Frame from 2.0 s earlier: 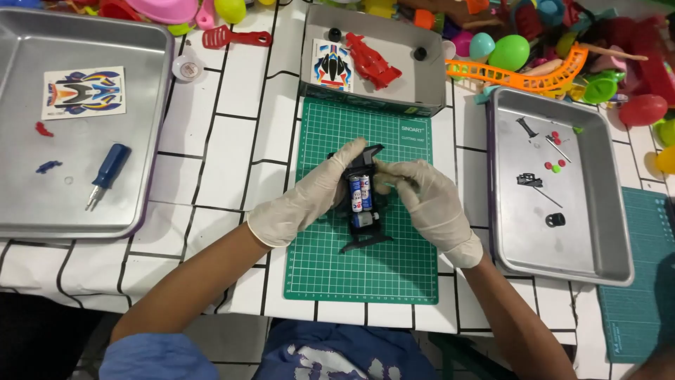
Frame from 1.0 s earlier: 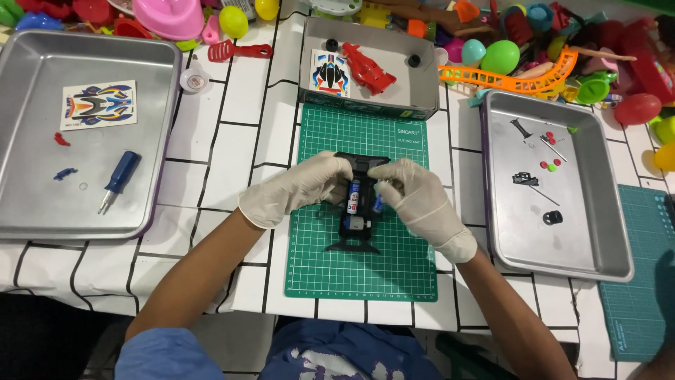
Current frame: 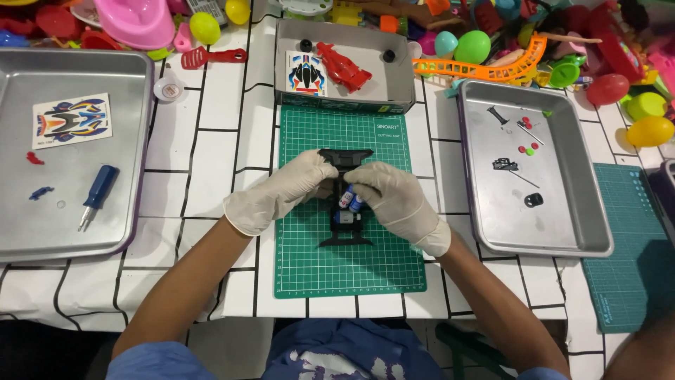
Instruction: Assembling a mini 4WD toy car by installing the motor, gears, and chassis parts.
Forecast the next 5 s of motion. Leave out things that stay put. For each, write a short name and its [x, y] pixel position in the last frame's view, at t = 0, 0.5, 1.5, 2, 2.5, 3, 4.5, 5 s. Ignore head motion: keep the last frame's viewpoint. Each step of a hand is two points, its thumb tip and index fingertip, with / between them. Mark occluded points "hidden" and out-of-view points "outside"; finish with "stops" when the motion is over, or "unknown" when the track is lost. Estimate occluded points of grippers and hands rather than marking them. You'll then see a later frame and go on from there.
black toy car chassis: [345, 201] [348, 195] [353, 201] [353, 203] [352, 202] [353, 201] [352, 178] [352, 178]
blue and white battery: [356, 204] [377, 174] [148, 136] [59, 194] [81, 199] stops
blue and white battery: [347, 196] [366, 170] [138, 148] [43, 192] [67, 189] stops
small black plastic clip: [502, 160] [502, 160] [502, 160] [502, 160] [502, 160] [502, 160] hidden [482, 113]
left hand: [346, 179]/[354, 165] [345, 169]/[343, 155] [154, 144]/[143, 138] [62, 198]/[42, 216] [275, 192]/[258, 170] [343, 187]/[333, 171] [346, 153]/[346, 147] [346, 152]/[343, 148]
right hand: [353, 184]/[349, 177] [380, 161]/[375, 154] [401, 146]/[390, 138] [358, 179]/[356, 171] [351, 182]/[352, 179] [364, 170]/[357, 157] [530, 121]/[524, 127] [487, 105]/[483, 102]

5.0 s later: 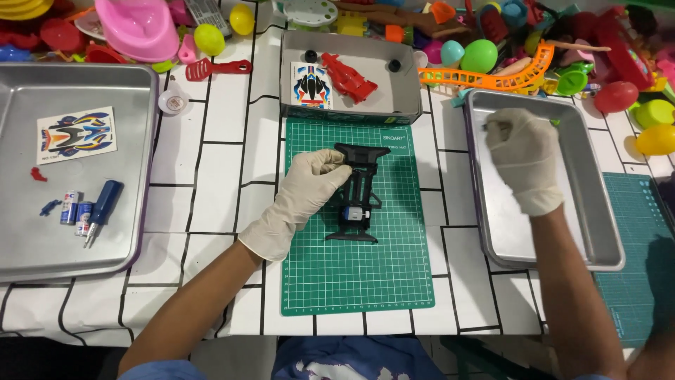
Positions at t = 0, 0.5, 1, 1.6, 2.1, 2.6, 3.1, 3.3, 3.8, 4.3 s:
small black plastic clip: [488, 127] [372, 171] [369, 177] hidden hidden hidden hidden hidden hidden [518, 147]
black plastic gear cover: [515, 179] [515, 179] [515, 179] [515, 179] [515, 179] [512, 176] [510, 172] [509, 173] [508, 163] [500, 166]
left hand: [350, 168]/[348, 164] [355, 175]/[359, 169] [358, 178]/[360, 175] [357, 174]/[364, 170] [364, 178]/[363, 167] [348, 166]/[342, 155] [348, 163]/[343, 153] [348, 164]/[344, 154] [343, 158]/[350, 166] [344, 161]/[349, 164]
right hand: [493, 119]/[489, 116] [378, 172]/[375, 167] [386, 170]/[386, 169] [366, 180]/[375, 151] [361, 184]/[368, 152] [478, 164]/[474, 152] [519, 175]/[507, 167] [524, 168]/[513, 157] [522, 169]/[511, 158] [515, 170]/[501, 163]

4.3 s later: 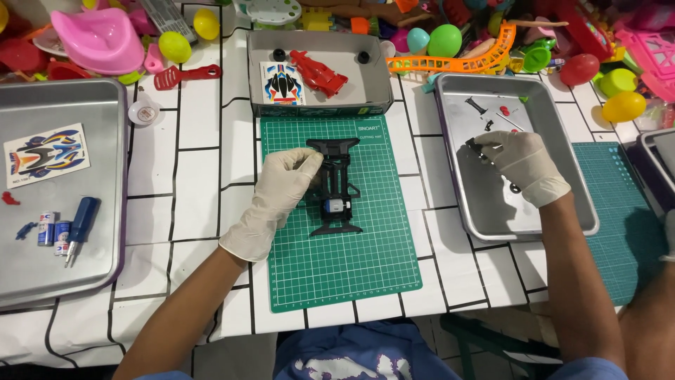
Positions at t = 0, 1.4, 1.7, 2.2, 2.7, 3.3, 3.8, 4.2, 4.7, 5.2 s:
black toy car chassis: [334, 187] [337, 194] [339, 198] [339, 196] [337, 198] [341, 200] [337, 203] [347, 201] stops
black plastic gear cover: [476, 148] [339, 166] [339, 168] [339, 168] [340, 170] [344, 171] stops
left hand: [321, 157]/[327, 160] [325, 164]/[335, 162] [335, 160]/[339, 169] [329, 159]/[329, 166] [332, 162]/[335, 173] [330, 167]/[337, 174] [328, 171]/[331, 173] [351, 181]/[347, 168] [341, 173]/[351, 174] [335, 170]/[343, 177]
right hand: [491, 150]/[477, 145] [350, 174]/[349, 165] [348, 176]/[345, 166] [354, 171]/[363, 155] [353, 171]/[353, 168] [354, 175]/[353, 176] [350, 177]/[346, 186] [360, 171]/[356, 180] [357, 176]/[355, 178] [354, 173]/[355, 179]

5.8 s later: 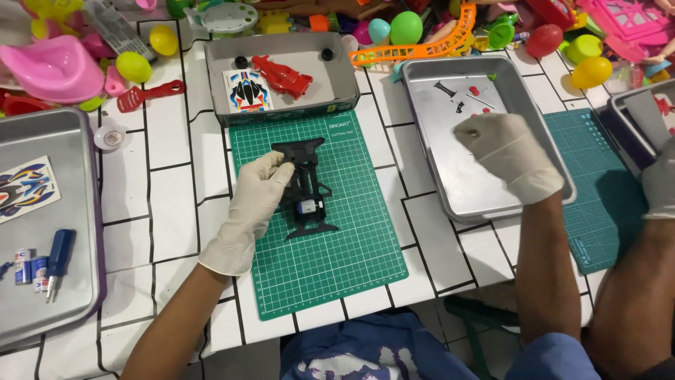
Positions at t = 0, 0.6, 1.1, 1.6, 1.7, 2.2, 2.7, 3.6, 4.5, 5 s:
black toy car chassis: [305, 189] [297, 191] [295, 195] [300, 200] [301, 201] [299, 204] [300, 204] [301, 211] [299, 206] [299, 206]
black toy wheel: hidden hidden hidden hidden hidden hidden [499, 134] hidden [278, 153] [281, 159]
thin metal axle: [482, 154] [482, 154] [482, 154] hidden hidden hidden hidden hidden [303, 159] [296, 168]
left hand: [292, 166]/[294, 153] [283, 170]/[271, 162] [269, 153]/[256, 178] [278, 163]/[250, 171] [290, 163]/[249, 182] [293, 165]/[249, 182] [289, 166]/[248, 140] [309, 184]/[295, 149] [279, 152]/[276, 139] [293, 163]/[286, 158]
right hand: [460, 134]/[455, 137] [482, 152]/[487, 142] [499, 134]/[491, 133] [495, 115]/[520, 124] [493, 118]/[520, 120] [486, 150]/[484, 154] [525, 127]/[507, 129] [365, 136]/[366, 127] [317, 157]/[306, 158] [312, 170]/[303, 170]

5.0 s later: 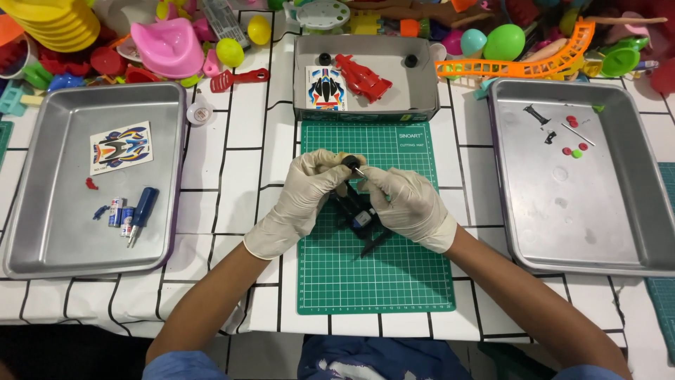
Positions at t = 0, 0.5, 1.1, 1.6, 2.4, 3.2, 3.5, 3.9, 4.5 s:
black toy wheel: [350, 164] [351, 167] [351, 166] [352, 168] [356, 163] [333, 140] [364, 184] [404, 202] hidden
thin metal axle: [360, 172] [360, 174] [359, 171] [364, 172] [362, 168] hidden hidden hidden [391, 241]
left hand: [359, 169]/[353, 162] [364, 177]/[357, 163] [361, 178]/[353, 165] [359, 181]/[348, 145] [358, 171]/[354, 154] [344, 151]/[333, 129] [377, 187]/[355, 158] [383, 225]/[392, 190] [373, 244]/[360, 185]
right hand: [375, 177]/[366, 176] [373, 176]/[366, 172] [372, 176]/[364, 167] [389, 170]/[371, 171] [391, 178]/[361, 174] [369, 170]/[368, 136] [387, 187]/[387, 154] [407, 202]/[405, 185] [398, 272]/[395, 261]

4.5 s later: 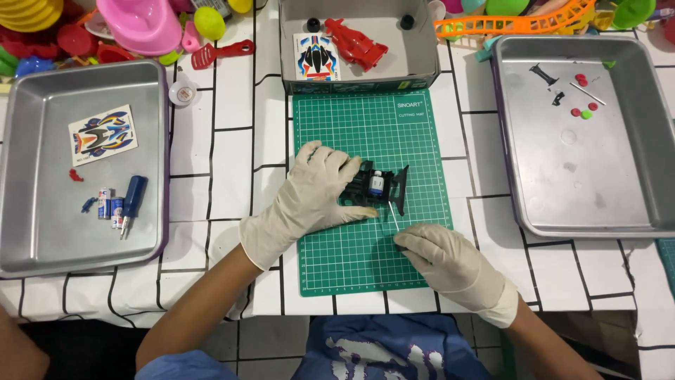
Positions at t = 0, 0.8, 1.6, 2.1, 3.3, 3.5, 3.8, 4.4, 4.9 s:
black toy wheel: hidden hidden [384, 212] [376, 220] stops
thin metal axle: [394, 216] [387, 201] [386, 192] [380, 201] stops
small green gear: [586, 114] [586, 114] [586, 114] [586, 114] [502, 123] [404, 167] [388, 172] [378, 176] [378, 176]
left hand: [376, 220]/[360, 159] [378, 218]/[354, 161] [382, 211]/[357, 157] [337, 186]/[340, 157] [379, 235]/[368, 201] [376, 231]/[371, 180] [374, 232]/[368, 165] [371, 226]/[368, 170] [367, 213]/[368, 170]
right hand: [404, 248]/[399, 236] [391, 238]/[390, 228] [389, 238]/[390, 211] [613, 127]/[617, 139] [520, 126]/[504, 121] [413, 161]/[410, 160] [390, 168]/[391, 167] [388, 177]/[387, 175] [384, 177]/[382, 173]

